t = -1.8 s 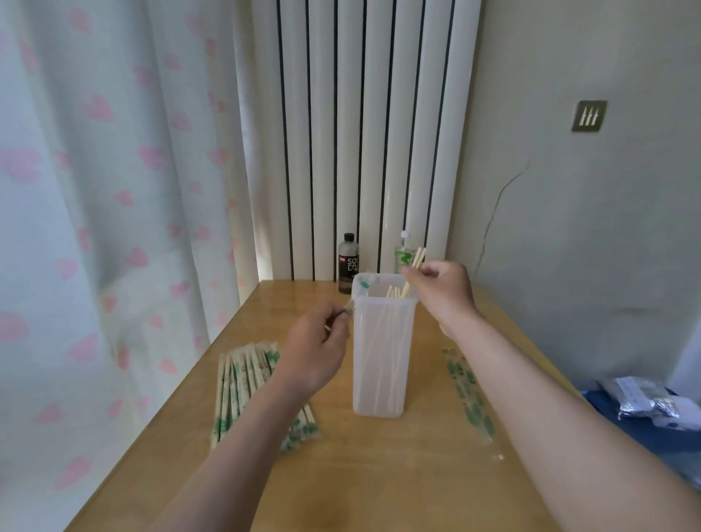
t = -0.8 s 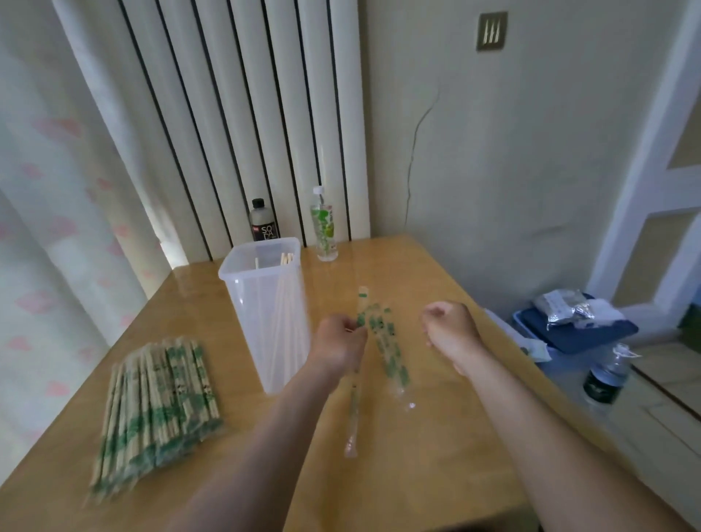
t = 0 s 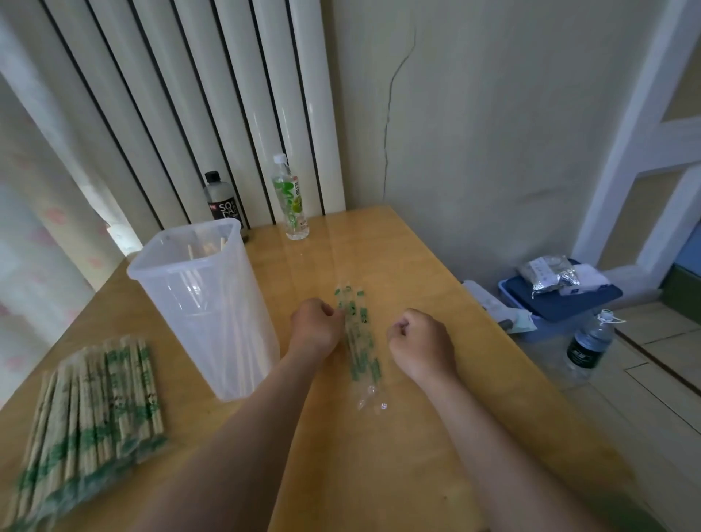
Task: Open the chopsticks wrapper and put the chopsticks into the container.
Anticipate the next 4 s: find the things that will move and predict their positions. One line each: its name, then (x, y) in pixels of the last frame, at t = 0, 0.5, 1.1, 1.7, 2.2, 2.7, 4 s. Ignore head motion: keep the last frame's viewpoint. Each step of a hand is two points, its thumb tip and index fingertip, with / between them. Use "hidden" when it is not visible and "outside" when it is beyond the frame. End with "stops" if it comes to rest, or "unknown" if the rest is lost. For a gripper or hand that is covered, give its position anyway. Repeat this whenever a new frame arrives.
pair of wooden chopsticks: hidden hidden (115, 398) (127, 401) (152, 401) (206, 394) (248, 362)
clear green-printed chopstick wrapper: hidden hidden (115, 398) (127, 401) (152, 401) (206, 394) (217, 385)
left hand: (340, 305)/(335, 318) (293, 368)/(293, 376) (100, 448)/(97, 412) (93, 466)/(98, 423) (116, 452)/(101, 397) (197, 411)/(203, 396) (202, 405)/(199, 416)
right hand: (397, 328)/(395, 338) (318, 339)/(319, 351) (151, 422)/(162, 418) (171, 419)/(176, 426) (222, 393)/(204, 395) (228, 381)/(232, 363) (247, 358)/(252, 365)

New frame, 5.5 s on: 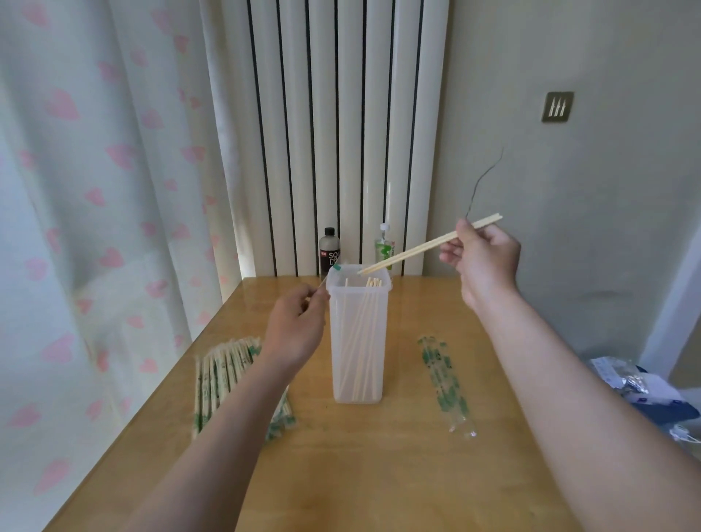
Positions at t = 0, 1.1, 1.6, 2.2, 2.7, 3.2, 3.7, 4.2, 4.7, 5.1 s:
clear green-printed chopstick wrapper: (310, 301) (397, 372) (424, 377) (441, 386) (445, 381) hidden hidden hidden hidden hidden
pair of wooden chopsticks: hidden hidden hidden hidden hidden hidden (269, 382) (285, 381) (290, 385) (302, 377)
clear green-printed chopstick wrapper: hidden hidden hidden hidden hidden hidden (269, 382) (285, 381) (290, 385) (302, 377)
left hand: (323, 285)/(332, 301) (418, 329)/(427, 340) (430, 354)/(425, 351) (443, 355)/(439, 362) (434, 365)/(429, 375) (286, 400)/(284, 397) (269, 429)/(257, 409) (265, 430)/(256, 413) (267, 430)/(257, 414) (275, 411)/(276, 386)
right hand: (461, 224)/(456, 233) (425, 310)/(428, 296) (484, 349)/(482, 343) (480, 368)/(477, 363) (468, 361)/(461, 365) (317, 400)/(312, 406) (288, 414)/(291, 417) (316, 407)/(317, 409) (327, 402)/(305, 405) (330, 401)/(327, 396)

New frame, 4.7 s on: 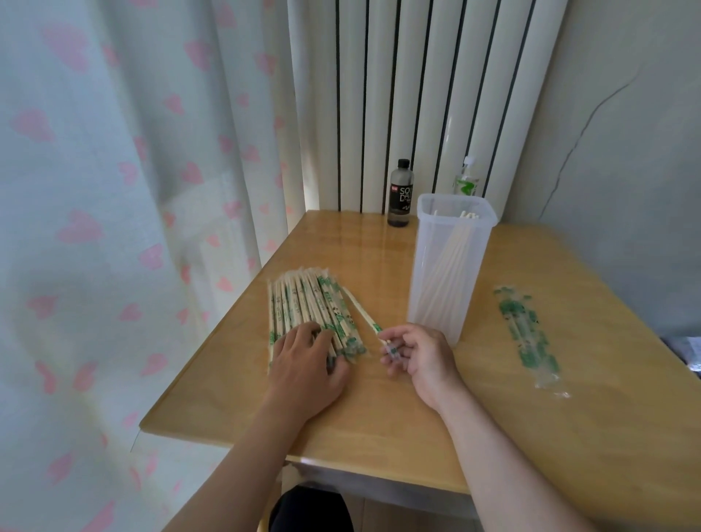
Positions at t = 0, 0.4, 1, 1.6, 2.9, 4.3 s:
pair of wooden chopsticks: (367, 317) (381, 311) (366, 295) (375, 315) (363, 299) (464, 304)
clear green-printed chopstick wrapper: (367, 317) (381, 311) (366, 295) (372, 304) (341, 279) (372, 292)
left hand: (341, 357)/(329, 341) (349, 341)/(350, 317) (362, 273)/(366, 273) (366, 275)/(369, 273) (333, 260)/(340, 269) (367, 283)/(369, 285)
right hand: (402, 340)/(380, 339) (406, 339)/(405, 334) (381, 350)/(373, 345) (379, 351)/(378, 349) (397, 330)/(390, 327) (506, 300)/(501, 304)

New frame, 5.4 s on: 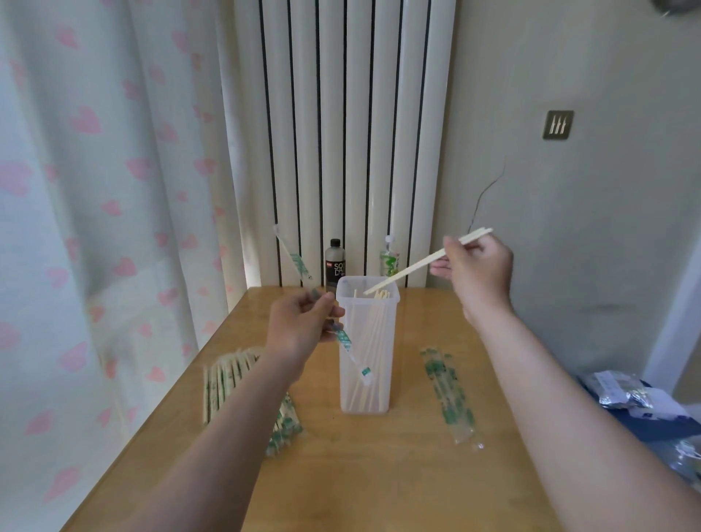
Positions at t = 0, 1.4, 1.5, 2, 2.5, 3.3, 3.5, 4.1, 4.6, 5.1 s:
clear green-printed chopstick wrapper: (323, 307) (460, 350) (464, 346) (468, 363) (464, 397) (464, 395) hidden hidden hidden hidden
pair of wooden chopsticks: hidden hidden hidden hidden hidden hidden hidden (272, 382) (286, 374) (354, 364)
clear green-printed chopstick wrapper: hidden hidden hidden hidden hidden hidden hidden (273, 382) (288, 373) (354, 362)
left hand: (327, 295)/(333, 302) (441, 300)/(451, 316) (439, 312)/(448, 327) (443, 385)/(446, 391) (425, 389)/(434, 400) (430, 393)/(436, 405) (393, 401)/(396, 413) (270, 438)/(260, 421) (268, 435)/(257, 420) (323, 384)/(324, 375)
right hand: (451, 241)/(450, 250) (493, 405)/(494, 413) (512, 382)/(509, 384) (468, 365)/(468, 360) (465, 378)/(461, 378) (458, 365)/(453, 374) (398, 391)/(398, 400) (271, 406)/(284, 416) (307, 378)/(306, 379) (397, 340)/(392, 341)

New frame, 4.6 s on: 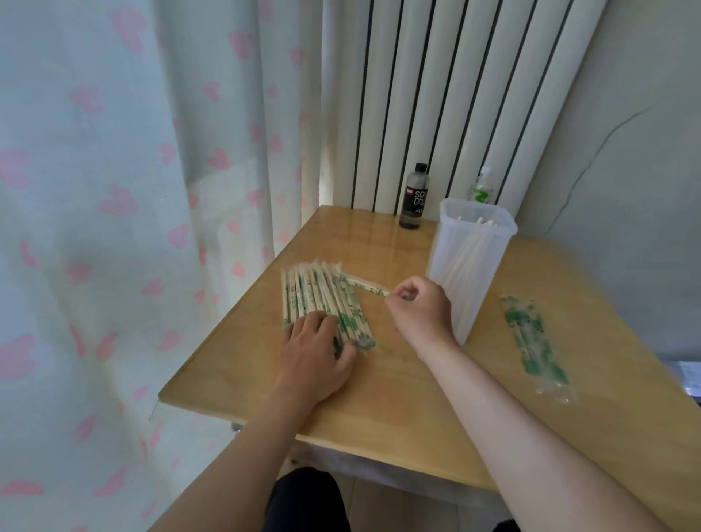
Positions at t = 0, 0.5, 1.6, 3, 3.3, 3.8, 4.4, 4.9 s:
pair of wooden chopsticks: (375, 289) (455, 291) (526, 294) (618, 234) (567, 191) (475, 275) hidden hidden
clear green-printed chopstick wrapper: (375, 289) (451, 291) (467, 295) (417, 217) (417, 217) (433, 233) (540, 317) (519, 342)
left hand: (348, 342)/(336, 327) (408, 306)/(413, 297) (440, 293)/(432, 297) (428, 208)/(432, 226) (423, 209)/(430, 224) (439, 227)/(448, 239) (561, 290)/(573, 302) (531, 320)/(516, 314)
right hand: (393, 297)/(392, 299) (510, 275)/(504, 275) (537, 269)/(493, 273) (677, 216)/(629, 230) (600, 147)/(561, 182) (520, 193)/(515, 217) (568, 263)/(580, 281) (591, 349)/(588, 358)

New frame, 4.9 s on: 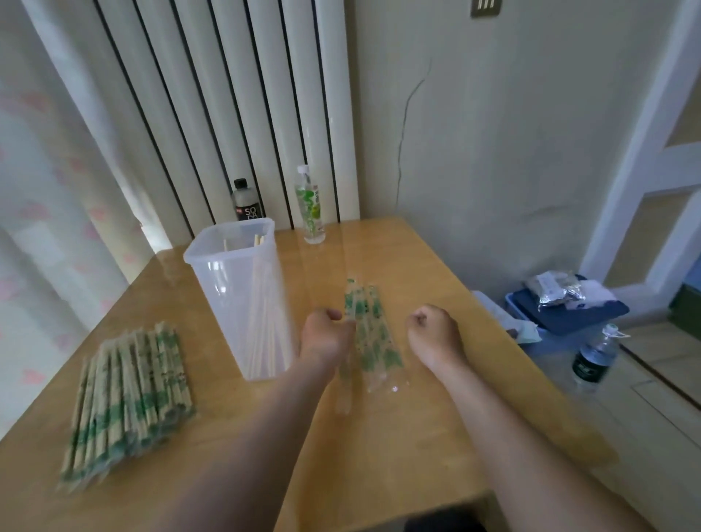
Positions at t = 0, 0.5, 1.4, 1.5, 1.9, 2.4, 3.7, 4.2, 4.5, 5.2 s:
clear green-printed chopstick wrapper: (348, 342) (364, 339) hidden hidden hidden hidden hidden hidden hidden hidden
pair of wooden chopsticks: hidden hidden hidden hidden (146, 380) (129, 374) (180, 342) (177, 338) (166, 348) (173, 355)
clear green-printed chopstick wrapper: hidden hidden hidden hidden (146, 380) (129, 374) (177, 340) (174, 334) (150, 332) (150, 328)
left hand: (351, 316)/(339, 314) (357, 306)/(355, 323) (286, 364)/(295, 374) (247, 373)/(255, 378) (136, 431)/(125, 409) (126, 437)/(136, 417) (196, 351)/(205, 355) (198, 349)/(203, 356) (165, 336)/(175, 335) (180, 344)/(185, 349)
right hand: (415, 321)/(412, 332) (409, 324)/(411, 337) (308, 347)/(302, 362) (269, 363)/(267, 381) (173, 395)/(173, 403) (146, 401)/(152, 408) (211, 392)/(202, 400) (197, 383)/(188, 390) (187, 392)/(182, 399) (181, 383)/(185, 383)

